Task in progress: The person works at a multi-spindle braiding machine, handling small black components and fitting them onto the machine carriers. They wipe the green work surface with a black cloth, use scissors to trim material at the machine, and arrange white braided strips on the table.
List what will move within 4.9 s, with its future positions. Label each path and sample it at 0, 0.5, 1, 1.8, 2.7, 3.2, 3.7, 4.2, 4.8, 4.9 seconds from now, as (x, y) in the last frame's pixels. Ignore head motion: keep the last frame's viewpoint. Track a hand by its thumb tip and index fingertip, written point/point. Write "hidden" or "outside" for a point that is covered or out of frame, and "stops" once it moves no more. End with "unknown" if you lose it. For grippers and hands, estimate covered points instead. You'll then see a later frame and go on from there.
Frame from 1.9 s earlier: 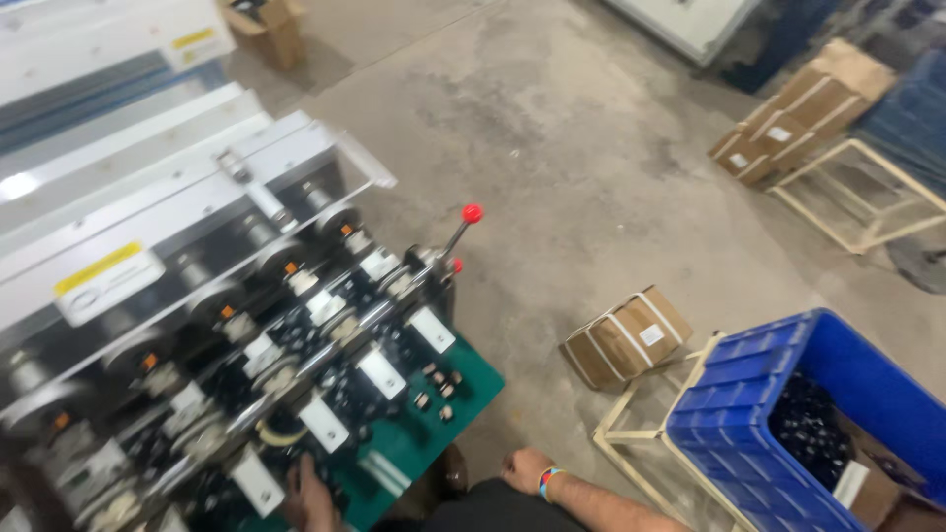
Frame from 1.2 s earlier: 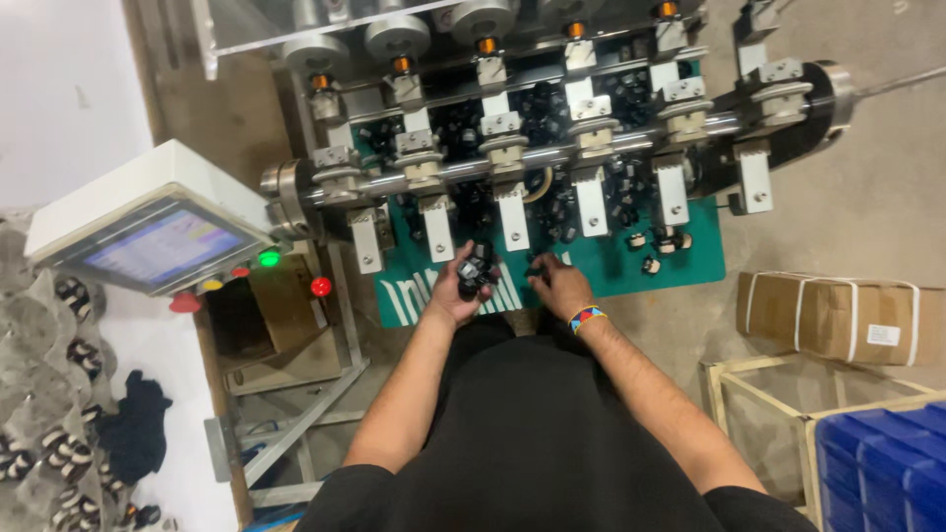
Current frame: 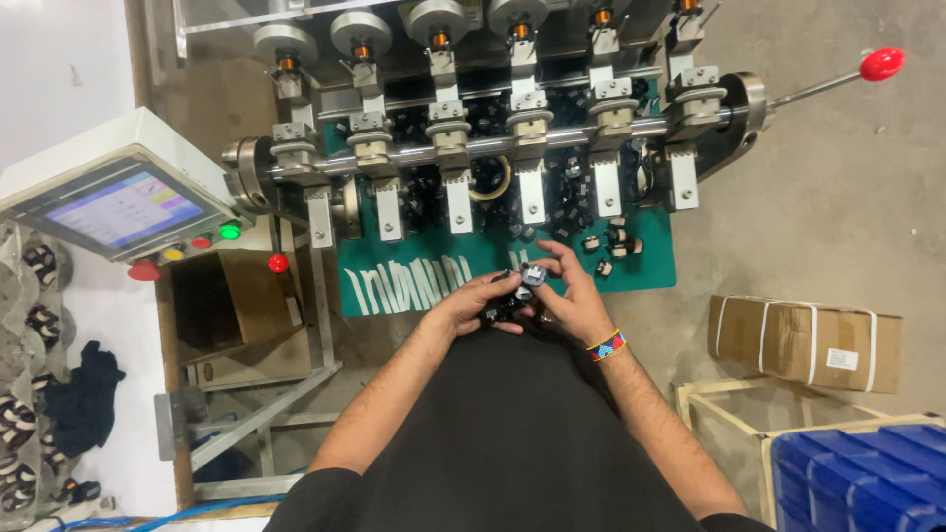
small black plastic bobbin: (534, 276) (661, 241) (684, 217) stops
small black plastic bobbin: hidden hidden hidden hidden (509, 280) (546, 249) (537, 231) stops
small black plastic bobbin: hidden hidden hidden hidden hidden hidden (480, 267) (472, 251) (422, 281) (415, 288)
handful of black plastic bobbins: (503, 303) (585, 297) (578, 275) (525, 286) (495, 304) (511, 280) (466, 289) (431, 296) (422, 294) (415, 289)
left hand: (515, 277)/(529, 282) (597, 288)/(602, 275) (599, 285)/(592, 259) (536, 285)/(529, 268) (524, 289)/(524, 295) (528, 257)/(527, 258) (492, 281)/(483, 260) (433, 271)/(439, 268) (422, 278)/(428, 270) (422, 281)/(426, 269)
right hand: (533, 285)/(540, 244) (651, 252)/(643, 241) (668, 221)/(657, 223) (607, 223)/(601, 223) (528, 280)/(515, 279) (549, 262)/(546, 247) (538, 236)/(532, 237) (486, 261)/(484, 255) (440, 289)/(442, 270) (425, 301)/(427, 272)

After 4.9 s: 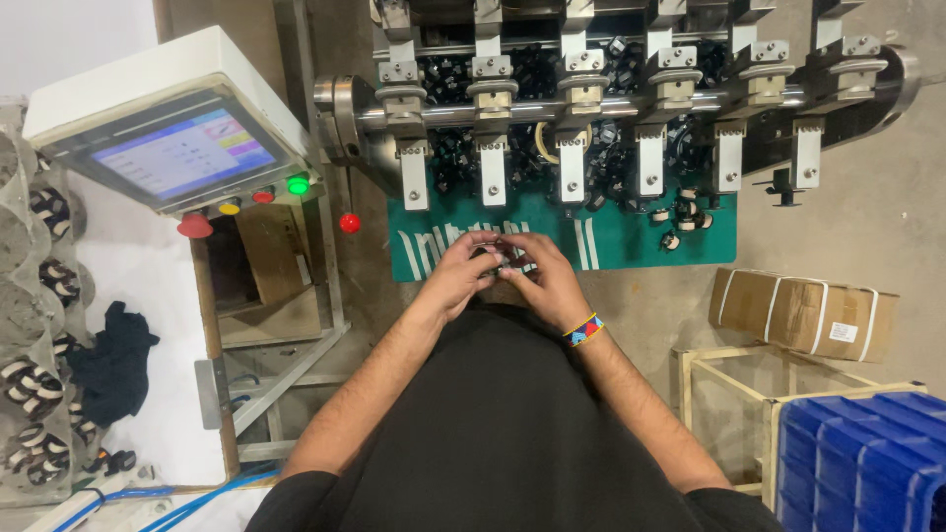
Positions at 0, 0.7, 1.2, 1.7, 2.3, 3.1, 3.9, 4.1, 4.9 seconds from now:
small black plastic bobbin: (514, 260) (487, 256) (499, 219) (497, 215) stops
handful of black plastic bobbins: (485, 259) (466, 256) (440, 263) (442, 262) hidden hidden hidden hidden hidden
left hand: (494, 251)/(495, 237) (488, 267)/(494, 237) (450, 269)/(443, 244) (457, 272)/(450, 243) (426, 275)/(407, 250) (415, 325)/(407, 320) (474, 340)/(460, 339) (487, 388)/(474, 391) (645, 261)/(632, 252)
right hand: (509, 273)/(510, 242) (510, 250)/(494, 248) (501, 218)/(500, 216) (506, 211)/(501, 212) (434, 234)/(431, 231) (532, 241)/(551, 216) (655, 232)/(668, 210) (659, 239)/(667, 213) (660, 240)/(661, 219)

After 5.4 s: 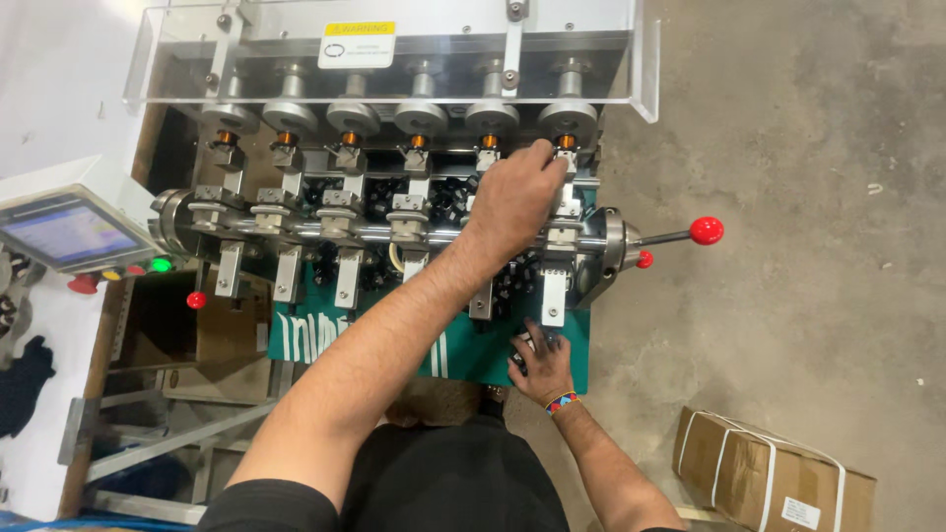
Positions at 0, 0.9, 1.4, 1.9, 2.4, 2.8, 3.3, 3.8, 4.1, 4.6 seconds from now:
black cloth: (21, 387) (21, 387) (21, 387) (21, 387) (21, 387) (21, 387) (21, 387) (21, 387) (32, 366) (195, 377)
bunch of taped black coils: (528, 346) (530, 349) (526, 343) (517, 336) (524, 333) (495, 362) outside hidden hidden hidden
left hand: (555, 181)/(560, 170) (573, 176)/(561, 181) (575, 175)/(568, 179) (578, 178)/(580, 177) (609, 179)/(587, 184) (341, 424)/(334, 426) outside (12, 422)/outside (27, 390)/(13, 373) (193, 395)/(177, 392)
right hand: (510, 362)/(514, 339) (511, 361)/(516, 338) (507, 362)/(513, 333) (505, 353)/(505, 330) (504, 337)/(509, 318) (488, 343)/(483, 341) outside outside/(153, 517) (440, 483)/(456, 455) (305, 441)/(319, 408)

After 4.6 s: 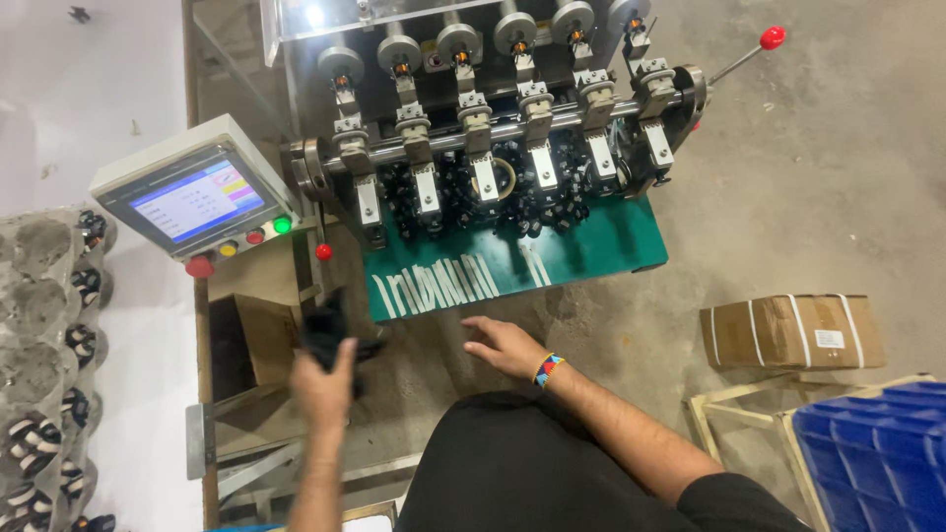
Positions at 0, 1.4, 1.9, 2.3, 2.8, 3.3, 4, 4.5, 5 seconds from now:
black cloth: (333, 337) (590, 250) (613, 239) (658, 239) (617, 229) (577, 258) (613, 251) (582, 232) (595, 249)
left hand: (351, 340)/(326, 349) (622, 231)/(560, 172) (678, 251)/(622, 192) (675, 240)/(675, 218) (632, 214)/(569, 172) (557, 206)/(561, 227) (480, 370)/(468, 368) (446, 421)/(447, 436) (508, 302)/(507, 295)
right hand: (472, 352)/(468, 326) (557, 304)/(556, 270) (595, 278)/(582, 252) (622, 235)/(609, 218) (613, 209)/(589, 198) (586, 278)/(567, 274) (588, 274)/(603, 242) (557, 247)/(562, 218) (573, 263)/(574, 232)

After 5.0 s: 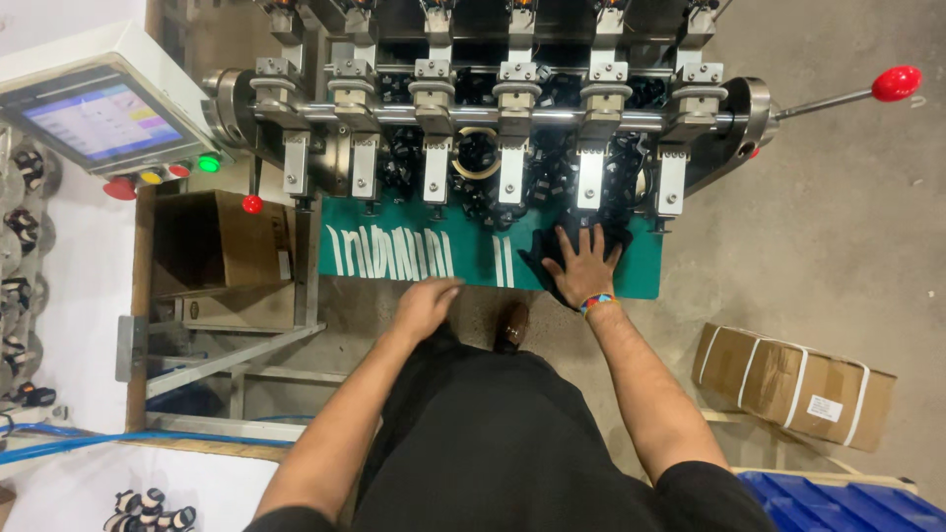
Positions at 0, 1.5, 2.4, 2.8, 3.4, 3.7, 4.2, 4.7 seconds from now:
black cloth: (576, 254) (605, 250) (573, 246) (548, 288) (399, 257) (371, 264) (231, 292) (192, 300)
left hand: (452, 293)/(457, 283) (434, 264)/(437, 258) (425, 349)/(424, 343) (500, 283)/(504, 271) (424, 271)/(456, 236) (416, 282)/(447, 259) (286, 304)/(257, 275) (171, 284)/(195, 288)
right hand: (543, 265)/(558, 229) (563, 253)/(601, 237) (523, 241)/(574, 214) (577, 274)/(569, 258) (416, 243)/(419, 210) (395, 234)/(396, 233) (308, 244)/(273, 285) (243, 331)/(251, 311)

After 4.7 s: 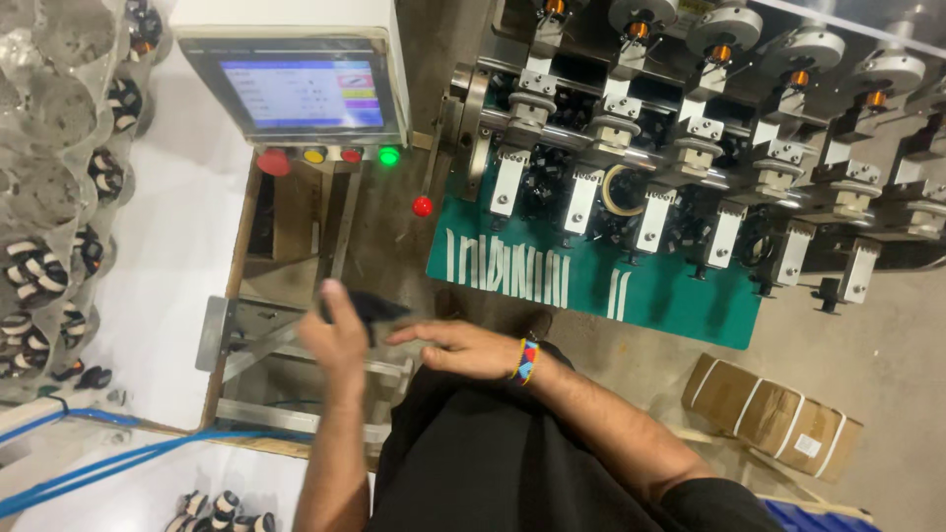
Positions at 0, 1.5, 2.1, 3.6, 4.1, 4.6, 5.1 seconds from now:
black cloth: (359, 312) (231, 315) stops
white tape strip: hidden (672, 341) (679, 320) stops
white tape strip: hidden hidden (650, 371) (662, 317) stops
white tape strip: hidden hidden hidden (632, 344) (639, 325) (640, 311) (640, 311)
left hand: (329, 288)/(334, 289) (669, 325)/(665, 312) (653, 326)/(659, 295) (638, 325)/(644, 289) (638, 298)/(636, 285) (613, 333)/(606, 324) (627, 336)/(628, 295)
right hand: (431, 359)/(403, 326) (665, 362)/(644, 371) (626, 362)/(619, 366) (625, 340)/(609, 348) (632, 338)/(613, 348) (616, 362)/(602, 369) (599, 355)/(596, 350)

